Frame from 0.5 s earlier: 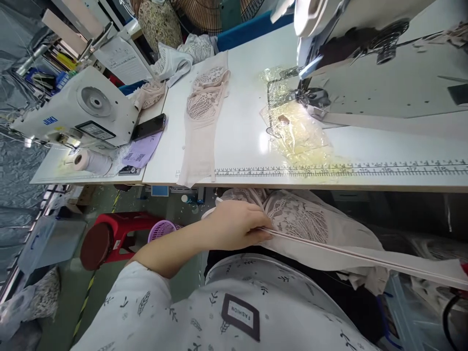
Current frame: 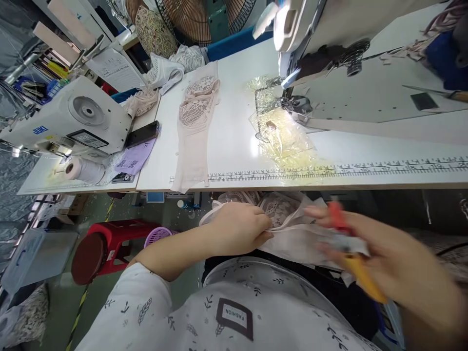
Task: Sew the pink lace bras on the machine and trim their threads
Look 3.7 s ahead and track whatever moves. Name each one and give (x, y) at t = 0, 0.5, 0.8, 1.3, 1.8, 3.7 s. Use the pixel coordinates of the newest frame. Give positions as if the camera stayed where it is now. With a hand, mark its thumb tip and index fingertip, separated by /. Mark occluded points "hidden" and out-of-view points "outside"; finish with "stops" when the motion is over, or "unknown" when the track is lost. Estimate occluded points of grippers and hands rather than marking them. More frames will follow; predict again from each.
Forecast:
red and orange handled scissors: hidden (294, 235) (299, 239) (339, 245) (381, 255) (381, 273)
pink lace bra: (296, 242) (278, 246) (274, 244) (267, 254) (289, 254) (285, 238)
left hand: (271, 235)/(263, 233) (260, 232)/(259, 232) (259, 231)/(250, 230) (235, 233)/(235, 232) (274, 228)/(261, 212) (261, 215)/(266, 217)

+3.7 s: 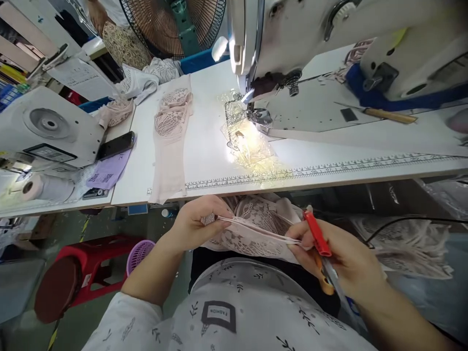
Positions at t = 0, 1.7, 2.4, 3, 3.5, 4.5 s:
red and orange handled scissors: (325, 261) (314, 262) (312, 273) (315, 273) (304, 273) (310, 251)
left hand: (230, 222)/(233, 224) (211, 245)/(215, 247) (217, 233)/(224, 235) (220, 227)/(227, 231) (224, 243)/(212, 246) (237, 249)/(239, 228)
right hand: (291, 244)/(304, 253) (284, 254)/(285, 256) (287, 252)/(290, 260) (288, 251)/(293, 257) (292, 253)/(288, 262) (280, 243)/(285, 243)

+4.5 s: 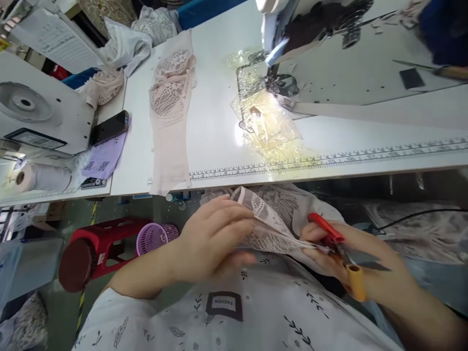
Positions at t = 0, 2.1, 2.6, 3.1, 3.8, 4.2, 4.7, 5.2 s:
red and orange handled scissors: (344, 257) hidden hidden (379, 266) (331, 241) (347, 231) (328, 209) (336, 210)
pink lace bra: (274, 237) (282, 266) (286, 260) (284, 254) (276, 246) (284, 248) (277, 249) (286, 251)
left hand: (259, 260)/(259, 232) (261, 232)/(243, 222) (266, 226)/(248, 220) (263, 227)/(253, 196) (251, 207)/(249, 185) (273, 207)/(286, 183) (280, 214)/(274, 194) (289, 213)/(282, 211)

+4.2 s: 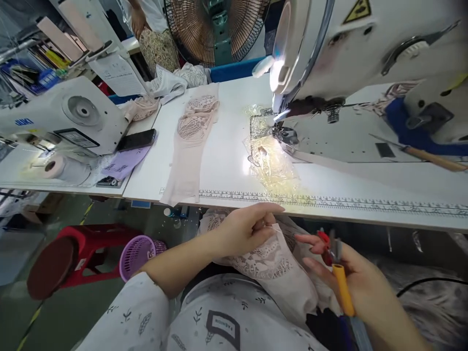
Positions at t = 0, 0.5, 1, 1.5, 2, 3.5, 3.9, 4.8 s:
red and orange handled scissors: (338, 270) (319, 242) (326, 245) (333, 241) (360, 281) (358, 279) (346, 271) (317, 251)
pink lace bra: (278, 273) (271, 274) (280, 278) (282, 279) (285, 278) (291, 272) (286, 273) (283, 273)
left hand: (272, 232)/(285, 213) (277, 240)/(274, 222) (285, 240)/(279, 239) (296, 241)/(284, 241) (297, 241)/(288, 242) (295, 246)/(278, 240) (291, 244)/(275, 238) (292, 244)/(278, 241)
right hand: (301, 258)/(313, 256) (280, 240)/(291, 242) (288, 241)/(301, 244) (297, 244)/(304, 242) (331, 286)/(353, 289) (325, 276)/(361, 289) unknown

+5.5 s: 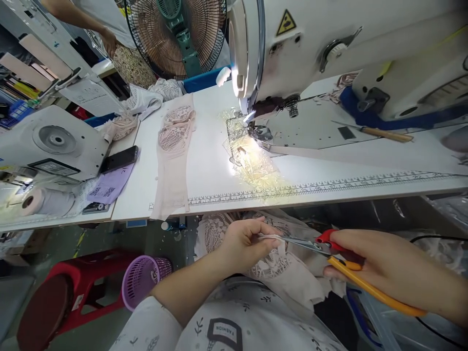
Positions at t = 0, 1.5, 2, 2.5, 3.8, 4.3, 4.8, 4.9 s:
red and orange handled scissors: (338, 255) hidden (351, 316) (385, 321) hidden hidden (331, 257) (328, 254)
pink lace bra: (287, 273) (263, 282) (240, 311) (231, 302) (251, 264) (243, 265) (238, 254) (244, 251)
left hand: (283, 244)/(276, 248) (209, 251)/(208, 250) (153, 294)/(149, 292) (148, 276)/(142, 274) (194, 226)/(189, 225) (186, 235)/(183, 235) (193, 220)/(189, 224) (195, 222)/(192, 221)

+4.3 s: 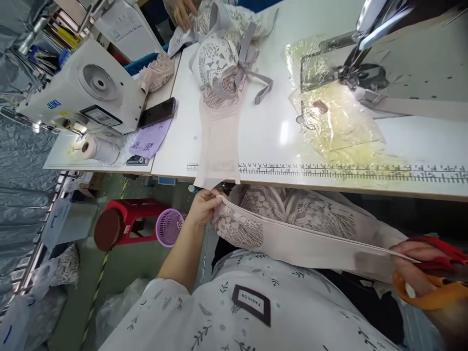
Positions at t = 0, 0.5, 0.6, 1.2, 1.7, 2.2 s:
red and orange handled scissors: hidden (430, 263) (429, 259) (449, 260) outside outside
pink lace bra: (289, 242) (280, 228) (289, 228) (358, 249) (387, 251) (427, 259)
left hand: (224, 198)/(219, 198) (229, 186)/(223, 189) (231, 188)/(226, 186) (399, 243)/(367, 247) (403, 238)/(364, 244) (425, 237)/(414, 245)

